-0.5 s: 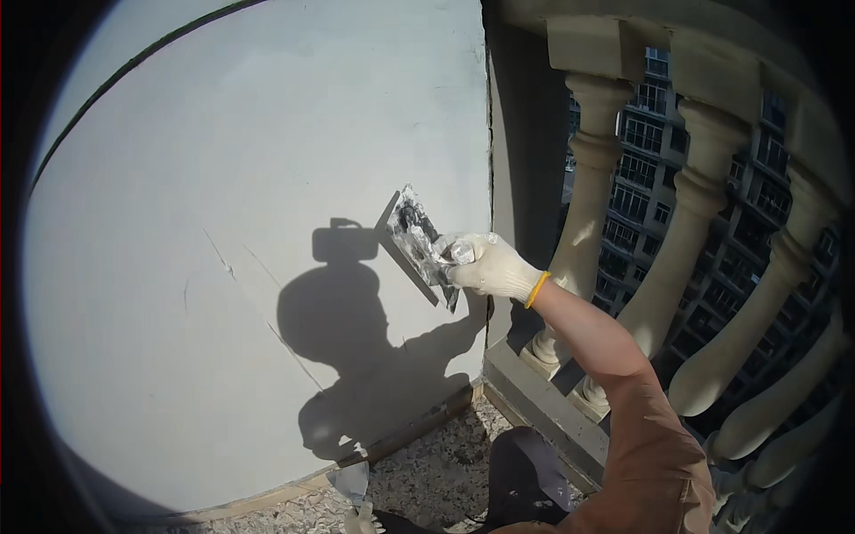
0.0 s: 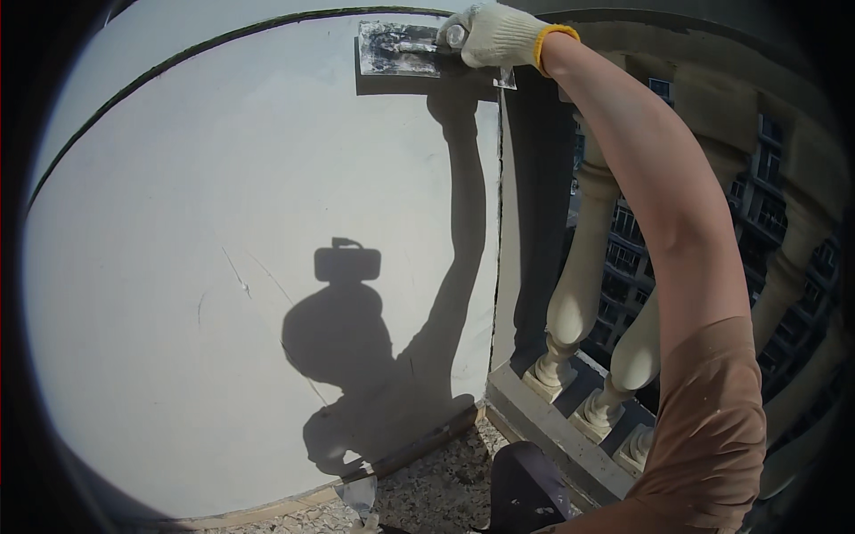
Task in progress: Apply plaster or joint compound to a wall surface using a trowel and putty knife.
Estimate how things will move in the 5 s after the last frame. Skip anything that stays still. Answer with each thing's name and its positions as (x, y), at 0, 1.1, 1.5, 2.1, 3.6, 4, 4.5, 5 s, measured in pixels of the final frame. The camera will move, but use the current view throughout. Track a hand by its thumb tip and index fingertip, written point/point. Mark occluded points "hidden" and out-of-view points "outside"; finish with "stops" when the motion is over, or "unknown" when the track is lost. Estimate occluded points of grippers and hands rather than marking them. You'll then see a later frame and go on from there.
rectangular plastering trowel: (427, 51) (448, 388) (442, 457) (457, 426) (435, 441) (428, 431) (410, 362) (333, 200)
metal putty knife: (361, 501) outside outside outside outside outside outside outside
left hand: (370, 517)/(378, 522) outside outside outside outside outside outside outside
right hand: (480, 64)/(456, 47) (470, 390)/(465, 386) (461, 469)/(445, 461) (462, 429)/(456, 414) (440, 452)/(432, 435) (431, 443)/(428, 428) (405, 383)/(399, 377) (346, 199)/(344, 195)

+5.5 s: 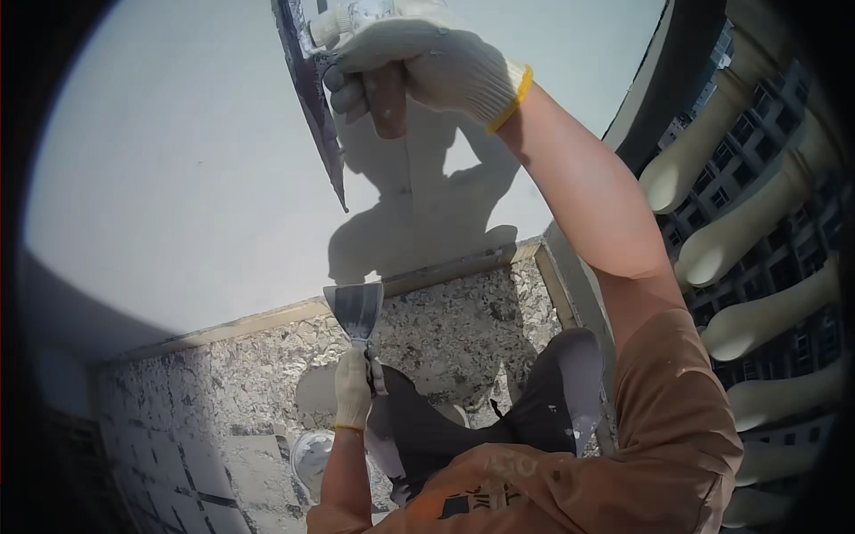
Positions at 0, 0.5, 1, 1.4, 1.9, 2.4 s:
rectangular plastering trowel: (325, 73) (508, 178) (482, 308) (466, 275) (444, 262) (477, 175)
metal putty knife: (357, 318) (449, 308) (373, 301) (338, 376) (324, 401) (353, 354)
left hand: (356, 348)/(372, 355) (417, 341)/(436, 355) (378, 335)/(390, 342) (381, 405)/(380, 403) (371, 427)/(372, 426) (377, 381)/(376, 381)
right hand: (379, 55)/(346, 56) (510, 212)/(478, 190) (515, 320)/(494, 315) (477, 290)/(471, 267) (445, 279)/(447, 260) (479, 197)/(476, 181)

